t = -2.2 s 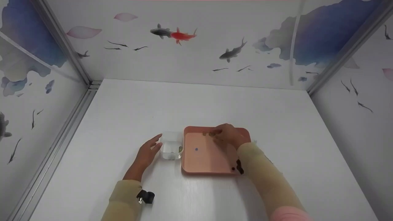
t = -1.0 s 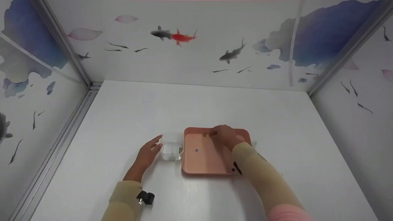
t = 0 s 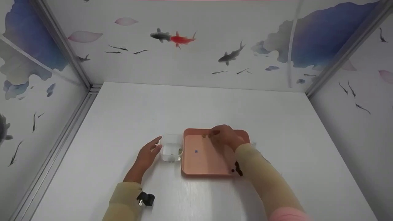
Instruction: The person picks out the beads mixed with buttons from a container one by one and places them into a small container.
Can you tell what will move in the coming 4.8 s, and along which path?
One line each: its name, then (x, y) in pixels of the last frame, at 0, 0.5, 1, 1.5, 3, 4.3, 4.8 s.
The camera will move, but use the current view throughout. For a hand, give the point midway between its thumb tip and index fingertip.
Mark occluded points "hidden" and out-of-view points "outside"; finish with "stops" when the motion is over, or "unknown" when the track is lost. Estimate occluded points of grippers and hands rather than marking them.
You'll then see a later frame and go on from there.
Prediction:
small green translucent bead: (211, 134) (211, 132) (210, 130) (208, 129) (196, 132) (182, 134) (178, 135)
right hand: (214, 135) (214, 133) (213, 131) (211, 129) (200, 130) (187, 133) (182, 135)

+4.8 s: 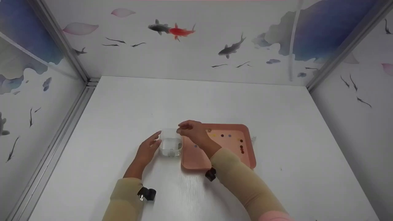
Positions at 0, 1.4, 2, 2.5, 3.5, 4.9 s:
small green translucent bead: (178, 130) (171, 134) (171, 135) hidden hidden (177, 147)
right hand: (182, 130) (174, 133) (173, 135) (173, 136) (175, 133) (196, 127)

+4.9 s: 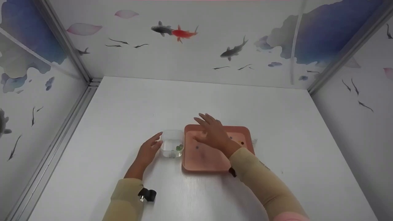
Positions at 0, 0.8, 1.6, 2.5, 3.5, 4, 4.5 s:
right hand: (197, 128) (207, 123) (209, 123) (212, 124) (212, 129) (213, 131) (211, 133)

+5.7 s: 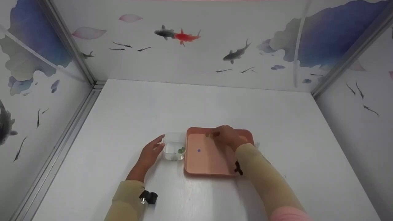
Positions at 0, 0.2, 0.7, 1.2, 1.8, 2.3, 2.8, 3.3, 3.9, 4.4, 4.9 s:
small green translucent bead: (212, 135) (211, 135) (211, 135) (211, 135) (210, 132) (210, 130) (208, 127) (204, 128) (198, 128) (192, 130) (186, 132)
right hand: (215, 136) (214, 136) (214, 135) (213, 135) (212, 133) (212, 130) (210, 127) (206, 126) (201, 127) (195, 129) (190, 131)

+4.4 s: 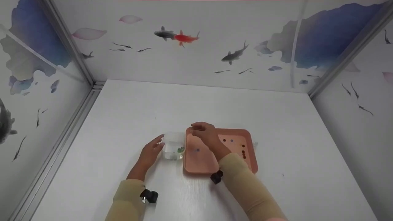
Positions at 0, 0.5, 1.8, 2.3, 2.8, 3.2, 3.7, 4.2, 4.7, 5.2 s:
small green translucent bead: (191, 130) (185, 132) (176, 136) (174, 138) (173, 139) (173, 141) (173, 141) (166, 148) stops
right hand: (194, 129) (189, 131) (179, 136) (177, 138) (176, 140) (176, 142) (177, 141) (177, 137) (182, 135) (188, 133)

